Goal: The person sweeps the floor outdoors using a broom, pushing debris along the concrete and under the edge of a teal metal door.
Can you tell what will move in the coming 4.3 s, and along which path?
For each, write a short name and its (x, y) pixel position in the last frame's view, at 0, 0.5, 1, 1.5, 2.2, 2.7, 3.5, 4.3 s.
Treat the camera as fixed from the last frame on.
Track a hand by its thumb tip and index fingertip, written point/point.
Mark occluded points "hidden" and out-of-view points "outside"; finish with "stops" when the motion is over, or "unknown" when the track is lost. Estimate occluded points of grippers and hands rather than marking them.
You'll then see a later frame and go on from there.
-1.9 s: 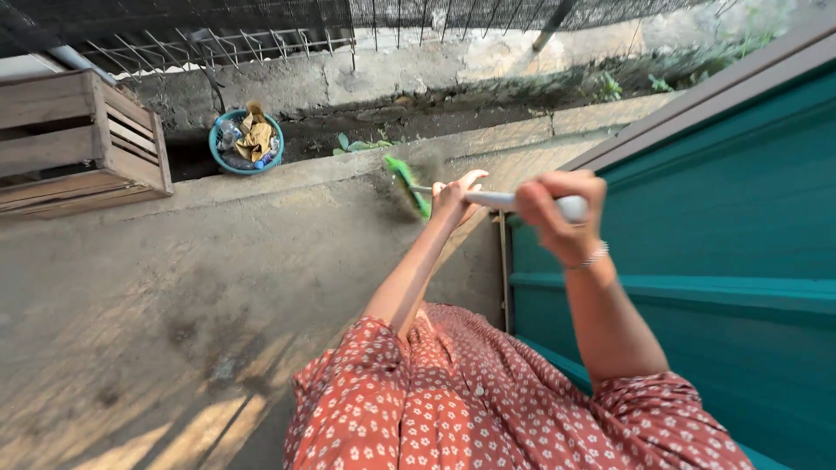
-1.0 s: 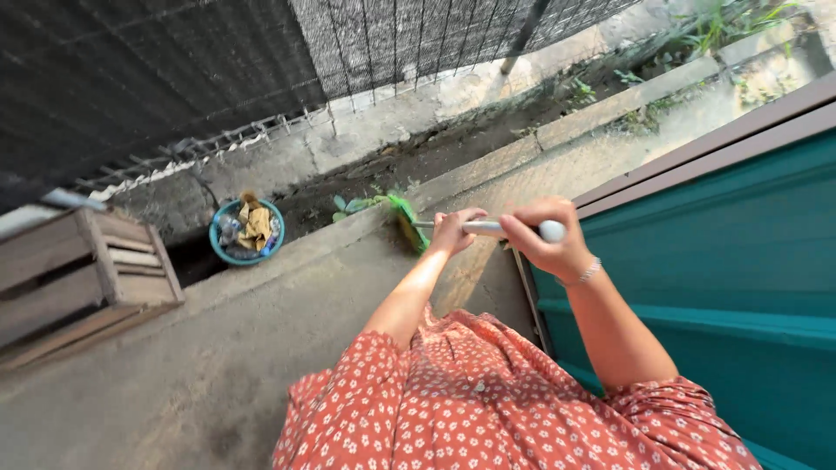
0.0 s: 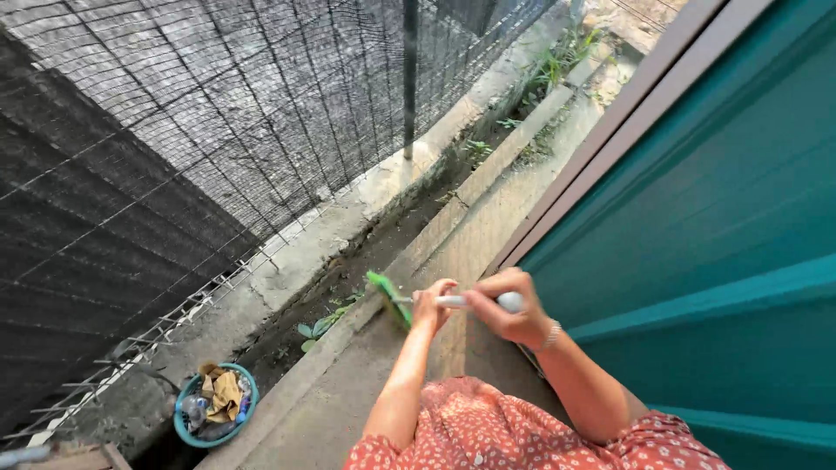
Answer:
green broom with white handle: (392, 299) (337, 386) (374, 287) (380, 290) (376, 298) (359, 302) (344, 314) (405, 246)
left hand: (451, 296)/(455, 285) (430, 336)/(435, 319) (446, 291)/(446, 272) (429, 292)/(435, 278) (427, 290)/(432, 277) (437, 278)/(447, 265) (457, 294)/(457, 277) (477, 267)/(482, 251)
right hand: (471, 294)/(478, 308) (466, 279)/(482, 303) (469, 299)/(501, 313) (418, 293)/(434, 297) (436, 288)/(441, 293) (497, 229)/(515, 255) (527, 246)/(536, 264) (520, 256)/(542, 270)

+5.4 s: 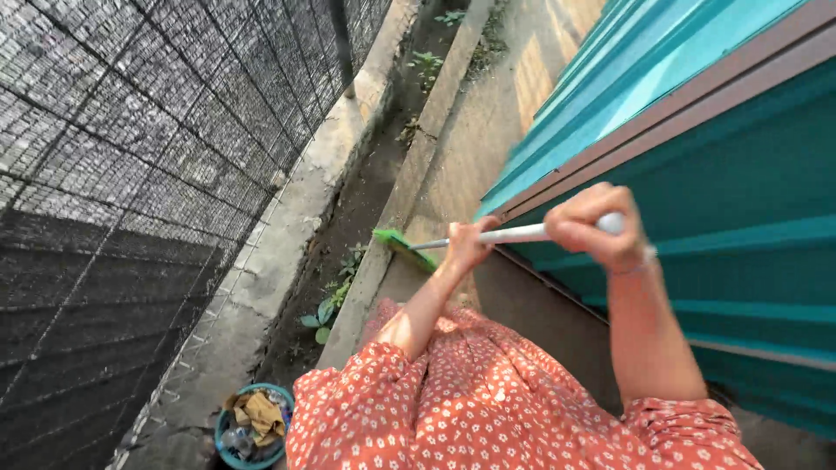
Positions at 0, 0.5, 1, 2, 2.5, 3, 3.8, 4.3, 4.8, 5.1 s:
green broom with white handle: (405, 248) (436, 209) (440, 176) (381, 227) (377, 252) (351, 324) (339, 304) (387, 223) (361, 231) (410, 134)
left hand: (492, 236)/(499, 223) (515, 232)/(522, 219) (466, 204)/(474, 193) (454, 220)/(458, 200) (452, 233)/(457, 210) (441, 253)/(444, 238) (454, 239)/(455, 221) (469, 213)/(476, 192) (467, 210)/(474, 199) (494, 183)/(503, 174)
right hand: (568, 238)/(594, 248) (625, 271)/(655, 281) (497, 270)/(525, 268) (450, 237)/(470, 244) (462, 243)/(467, 241) (472, 204)/(497, 220) (483, 193)/(503, 210) (479, 218)/(485, 220) (510, 199)/(512, 207) (572, 238)/(585, 246)

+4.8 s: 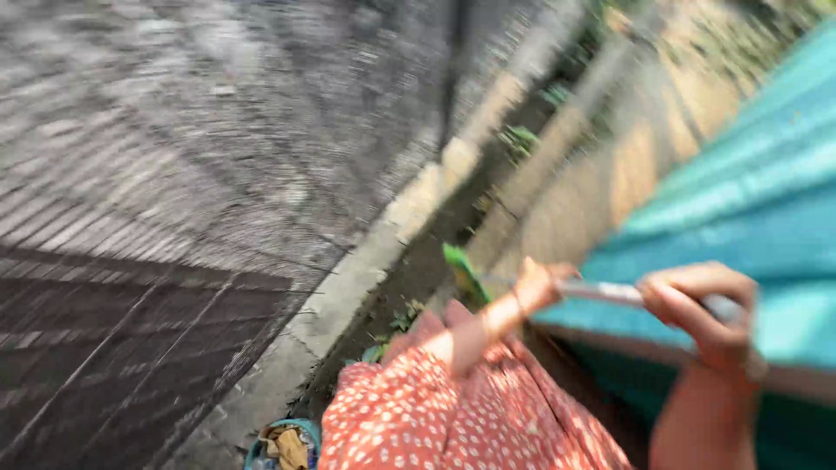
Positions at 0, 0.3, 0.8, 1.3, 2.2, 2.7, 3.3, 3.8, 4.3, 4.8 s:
green broom with white handle: (465, 274) (544, 200) (700, 223) (667, 243) (637, 244) (655, 248) (660, 258) (659, 282) (621, 325) (616, 292)
left hand: (567, 287)/(578, 277) (606, 269)/(619, 262) (675, 323)/(678, 314) (691, 338)/(687, 333) (641, 326)/(646, 316) (641, 325)/(647, 316) (647, 317)/(647, 309) (643, 338)/(647, 329) (641, 354)/(642, 348) (611, 338)/(608, 333)
right hand: (656, 293)/(656, 302) (722, 357)/(738, 372) (710, 415)/(730, 428) outside (785, 432)/(796, 456) (740, 453)/(764, 469) (743, 433)/(763, 447) outside outside outside

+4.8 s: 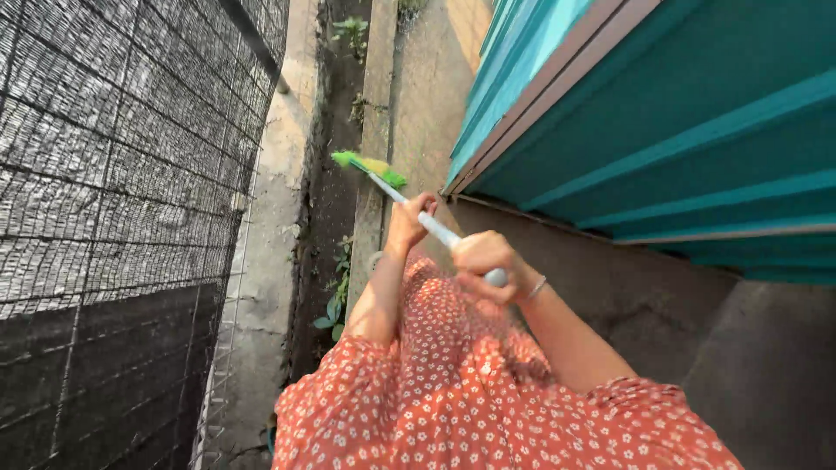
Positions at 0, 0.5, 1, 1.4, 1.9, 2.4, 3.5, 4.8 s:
green broom with white handle: (367, 168) (392, 151) (406, 128) (414, 119) (446, 85) (429, 143) (423, 133) (397, 149)
left hand: (436, 202)/(434, 199) (457, 202)/(456, 194) (481, 189)/(489, 174) (491, 198)/(479, 200) (481, 215)/(481, 203) (496, 216)/(489, 214) (498, 213)/(498, 209) (470, 208)/(462, 206)
right hand: (461, 276)/(486, 280) (467, 276)/(485, 279) (564, 250)/(566, 266) (528, 272)/(524, 286) (481, 276)/(482, 287) (524, 268)/(527, 288) (531, 281)/(535, 298) (473, 275)/(492, 285)

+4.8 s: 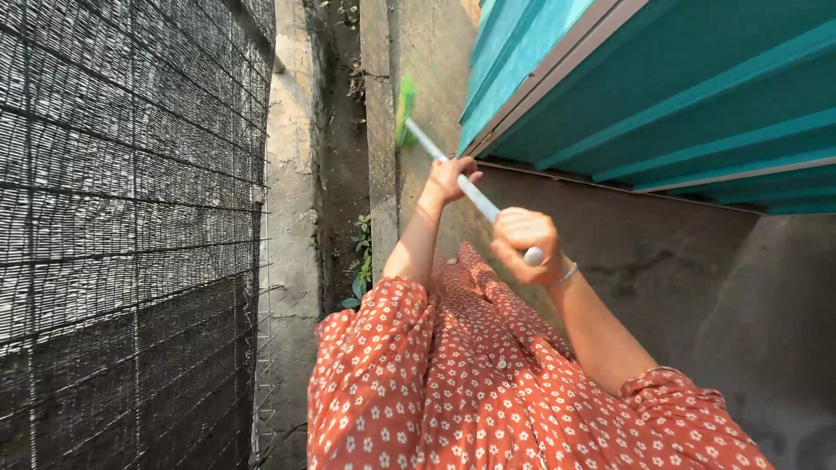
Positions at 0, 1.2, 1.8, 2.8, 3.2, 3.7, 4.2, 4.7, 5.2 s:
green broom with white handle: (405, 114) (358, 158) (377, 161) (421, 131) (427, 83) (417, 133) (382, 143) (383, 174) (401, 176)
left hand: (483, 175)/(475, 173) (469, 177)/(454, 191) (478, 176)/(462, 184) (533, 177)/(519, 179) (479, 183)/(472, 177) (498, 196)/(484, 195) (517, 180)/(506, 177) (458, 230)/(457, 225) (488, 193)/(477, 204)
right hand: (496, 247)/(516, 256) (537, 234)/(547, 235) (542, 216)/(552, 220) (663, 276)/(655, 281) (512, 257)/(508, 269) (552, 246)/(545, 264) (613, 236)/(602, 256) (465, 268)/(473, 281) (472, 258)/(489, 257)

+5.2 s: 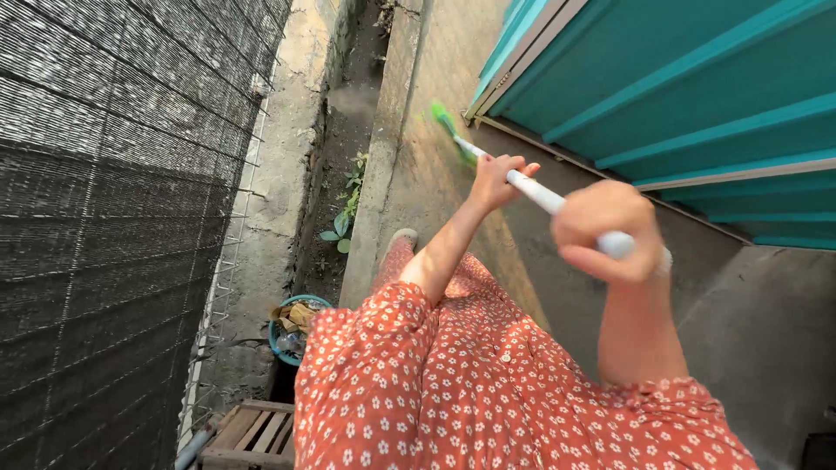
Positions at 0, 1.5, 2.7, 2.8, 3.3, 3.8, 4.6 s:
green broom with white handle: (455, 136) (411, 91) (402, 146) (394, 159) (382, 161) (373, 130) (377, 128)
left hand: (530, 168)/(514, 178) (490, 152)/(474, 159) (478, 178)/(464, 192) (489, 175)/(475, 190) (465, 177)/(451, 189) (456, 161)/(446, 174) (448, 174)/(440, 183)
right hand: (561, 248)/(577, 249) (487, 264)/(505, 262) (511, 230)/(526, 242) (545, 224)/(556, 241) (484, 226)/(494, 232) (437, 241)/(454, 244) (436, 262)/(456, 262)

